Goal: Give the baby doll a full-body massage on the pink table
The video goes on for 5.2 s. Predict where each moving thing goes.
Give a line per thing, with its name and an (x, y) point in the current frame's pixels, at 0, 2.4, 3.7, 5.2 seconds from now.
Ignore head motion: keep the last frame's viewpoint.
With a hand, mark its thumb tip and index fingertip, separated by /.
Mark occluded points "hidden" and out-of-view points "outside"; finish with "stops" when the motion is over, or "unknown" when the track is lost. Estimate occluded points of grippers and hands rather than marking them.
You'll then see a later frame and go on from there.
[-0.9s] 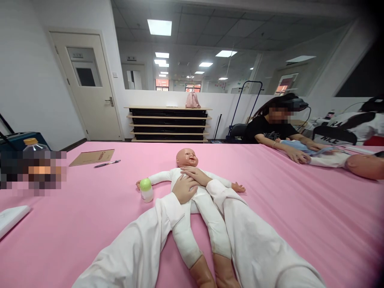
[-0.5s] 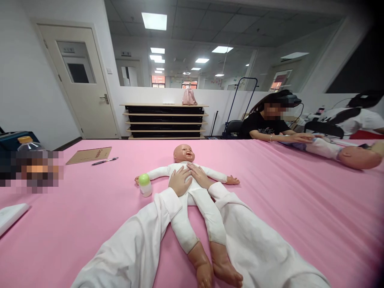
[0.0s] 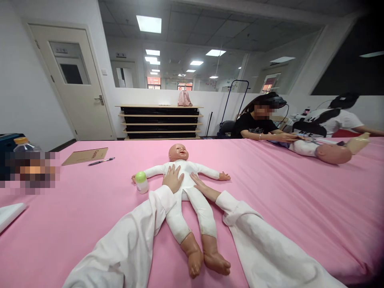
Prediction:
left hand: (183, 175)/(180, 167) (188, 172)/(187, 166) (183, 181)/(184, 182) (180, 177)/(180, 171)
right hand: (193, 185)/(190, 175) (191, 179)/(189, 174) (174, 163)/(170, 166) (198, 189)/(195, 179)

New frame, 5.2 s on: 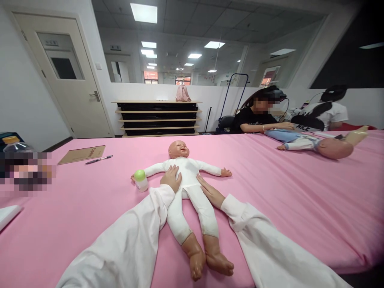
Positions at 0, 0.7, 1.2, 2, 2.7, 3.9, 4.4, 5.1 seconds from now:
left hand: (180, 174)/(179, 168) (187, 185)/(190, 184) (188, 183)/(190, 184) (191, 175)/(191, 167) (188, 182)/(191, 180) (161, 167)/(159, 164) (163, 165)/(160, 156) (159, 166)/(154, 159)
right hand: (199, 186)/(195, 176) (187, 168)/(175, 168) (174, 161)/(169, 164) (196, 183)/(195, 175) (175, 164)/(170, 171) (196, 167)/(201, 164) (205, 166)/(206, 157) (206, 166)/(209, 160)

